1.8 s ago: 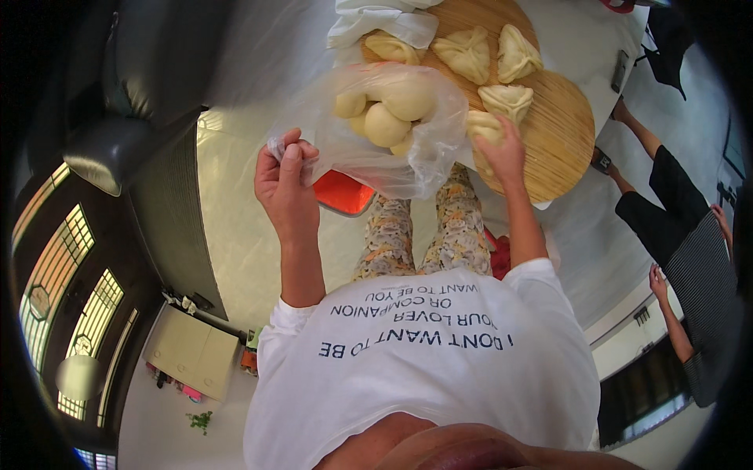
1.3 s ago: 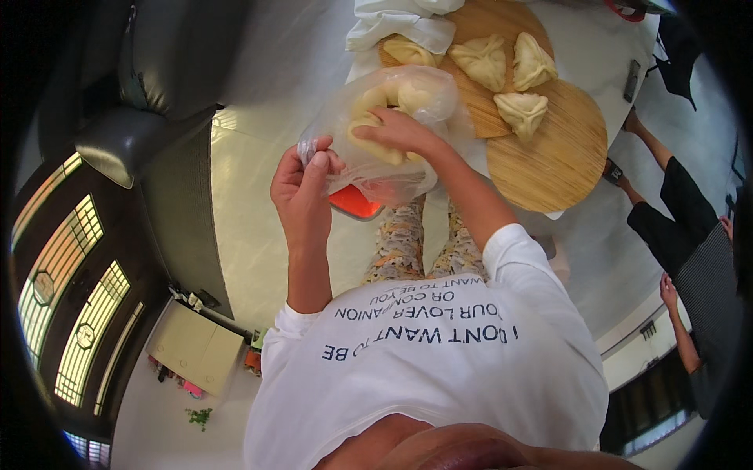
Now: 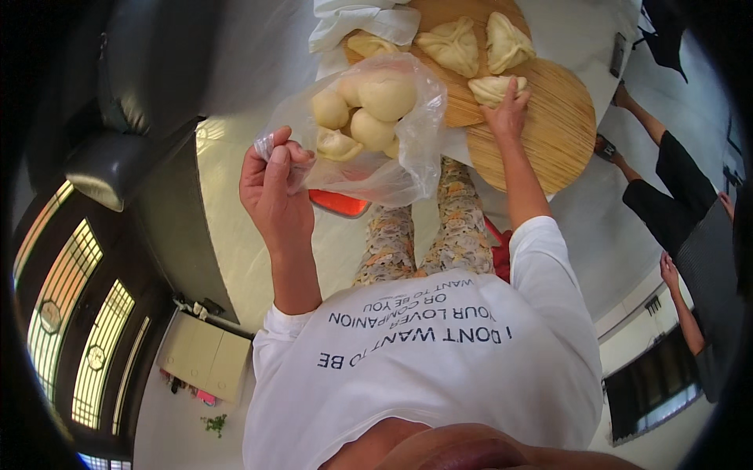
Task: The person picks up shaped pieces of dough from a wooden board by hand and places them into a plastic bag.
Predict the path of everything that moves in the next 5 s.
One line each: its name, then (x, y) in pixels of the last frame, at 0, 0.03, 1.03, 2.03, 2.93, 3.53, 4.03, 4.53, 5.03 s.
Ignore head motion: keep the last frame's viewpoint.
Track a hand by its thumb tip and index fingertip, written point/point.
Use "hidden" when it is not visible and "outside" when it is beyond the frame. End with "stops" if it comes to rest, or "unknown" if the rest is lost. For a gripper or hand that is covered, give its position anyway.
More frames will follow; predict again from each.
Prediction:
clear plastic bag of buns: (365, 129) (363, 129) (366, 125) (348, 135) (359, 124) (329, 116) (322, 123) (333, 122) (328, 120)
folded triangular dough bun: (495, 89) (493, 90) (488, 89) (400, 144) (345, 121) (316, 122) stops
folded triangular dough bun: (507, 43) (507, 43) (507, 43) (507, 43) (494, 41) (470, 46) (495, 54) (480, 47) (469, 50)
left hand: (277, 153)/(283, 132) (275, 153)/(281, 132) (277, 134)/(279, 118) (273, 149)/(277, 132) (281, 155)/(281, 141) (257, 148)/(259, 135) (247, 155)/(248, 142) (249, 162)/(249, 149) (251, 156)/(251, 144)
right hand: (485, 105)/(514, 76) (485, 105)/(513, 75) (486, 107)/(503, 85) (426, 155)/(402, 123) (487, 51)/(519, 34) (467, 49)/(483, 25) (492, 54)/(510, 34) (503, 37)/(509, 39) (492, 30)/(487, 41)

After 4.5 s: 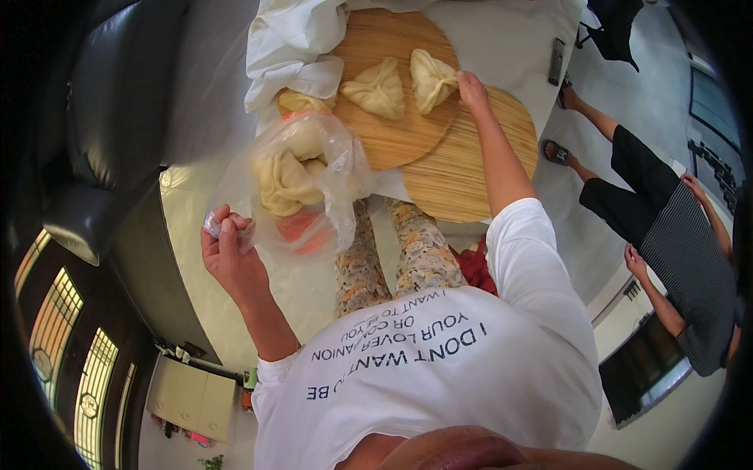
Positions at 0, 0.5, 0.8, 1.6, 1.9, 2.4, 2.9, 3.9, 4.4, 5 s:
clear plastic bag of buns: (299, 180) (294, 177) (294, 175) (293, 177) (294, 177) (298, 192) (326, 169) (327, 164) (323, 163) (318, 165)
folded triangular dough bun: (432, 80) (422, 85) (422, 86) (415, 86) (407, 95) (323, 206) (341, 173) (379, 176) stops
left hand: (226, 222)/(225, 210) (227, 216)/(226, 204) (228, 212)/(228, 199) (232, 212)/(231, 199) (233, 213)/(232, 199) (233, 223)/(233, 207) (254, 211)/(255, 197) (270, 195)/(272, 185) stops
right hand: (454, 69)/(460, 69) (443, 64)/(439, 74) (439, 67)/(432, 76) (422, 74)/(420, 76) (409, 113)/(419, 90) (343, 217)/(328, 175) (366, 143)/(370, 126) (424, 76)/(441, 76) (424, 83)/(445, 76) (398, 68)/(400, 80)

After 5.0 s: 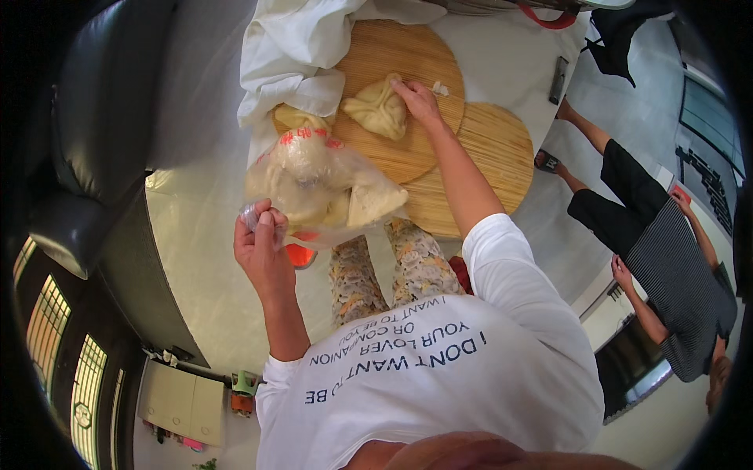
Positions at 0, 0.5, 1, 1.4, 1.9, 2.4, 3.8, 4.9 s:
small torn dough scrap: (440, 89) (440, 89) (432, 89) (427, 94) (426, 96) (422, 101) (442, 108) (417, 412)
right hand: (399, 77)/(400, 88) (409, 84)/(401, 99) (423, 92)/(444, 84) (430, 88)/(440, 88) (419, 94)/(430, 91) (422, 98)/(427, 95) (443, 107)/(447, 104) (599, 347)/(559, 392)

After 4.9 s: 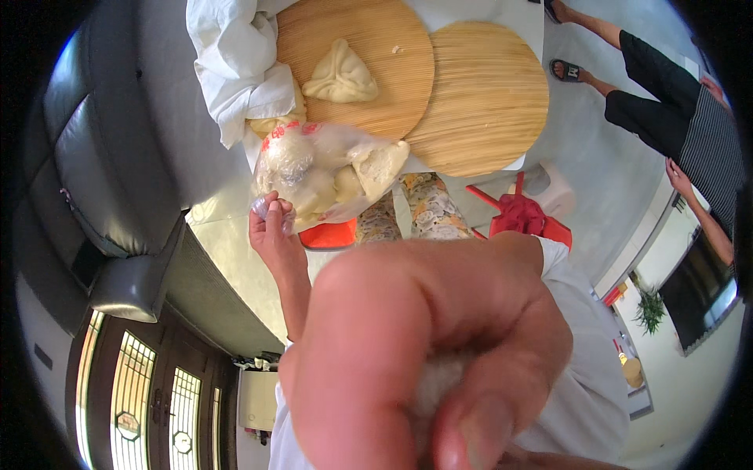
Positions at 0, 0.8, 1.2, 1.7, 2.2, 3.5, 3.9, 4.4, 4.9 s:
clear plastic bag of buns: (322, 174) (320, 170) (317, 170) (311, 172) (307, 177) (292, 182) (295, 180) (298, 177) (302, 176)
folded triangular dough bun: (379, 166) (378, 164) (378, 165) (373, 169) (366, 172) (349, 182) (352, 181) (355, 178) (360, 176)
folded triangular dough bun: (341, 75) (341, 75) (341, 75) (341, 75) (341, 75) (372, 59) (344, 77) (351, 72) (342, 72)
small torn dough scrap: (435, 388) (551, 437) (551, 437) hidden hidden hidden hidden hidden hidden
right hand: (488, 412)/(356, 463) (398, 55)/(397, 41) (397, 49)/(403, 44) (404, 44)/(406, 45) (425, 454)/(439, 422) (365, 57)/(367, 28) (343, 79)/(348, 39) (358, 56)/(370, 54) (346, 67)/(355, 56)

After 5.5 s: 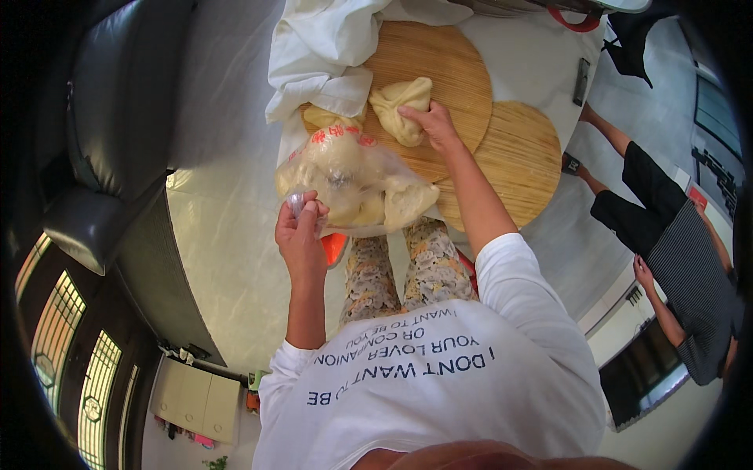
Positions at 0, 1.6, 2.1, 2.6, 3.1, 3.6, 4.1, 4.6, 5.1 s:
folded triangular dough bun: (401, 109) (453, 124) stops
small torn dough scrap: hidden (410, 102) (411, 105) (411, 107) (415, 108) (420, 110) (429, 114) hidden hidden
right hand: (402, 107)/(405, 102) (410, 103)/(411, 97) (414, 97)/(415, 90) (409, 100)/(408, 94) (425, 97)/(422, 92) (421, 108)/(420, 106) (436, 111)/(436, 102) outside outside

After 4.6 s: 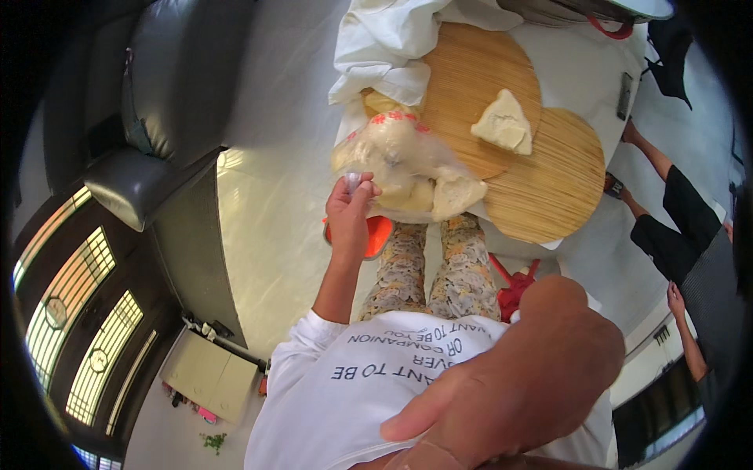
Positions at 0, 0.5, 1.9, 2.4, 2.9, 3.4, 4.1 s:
clear plastic bag of buns: (402, 167) (395, 166) (407, 176) (399, 181) (399, 189) (370, 190) (380, 159)
small torn dough scrap: hidden hidden (303, 104) (378, 85) (327, 88) (252, 100) hidden
left hand: (365, 182)/(368, 175) (365, 185)/(368, 177) (461, 243)/(468, 238) (411, 231)/(422, 227) (389, 209)/(400, 207) (398, 239)/(409, 237) (347, 231)/(357, 230)
right hand: outside outside/(391, 449) (318, 68)/(319, 69) (381, 83)/(383, 81) (403, 81)/(407, 81) (250, 98)/(252, 94) (338, 190)/(333, 177)

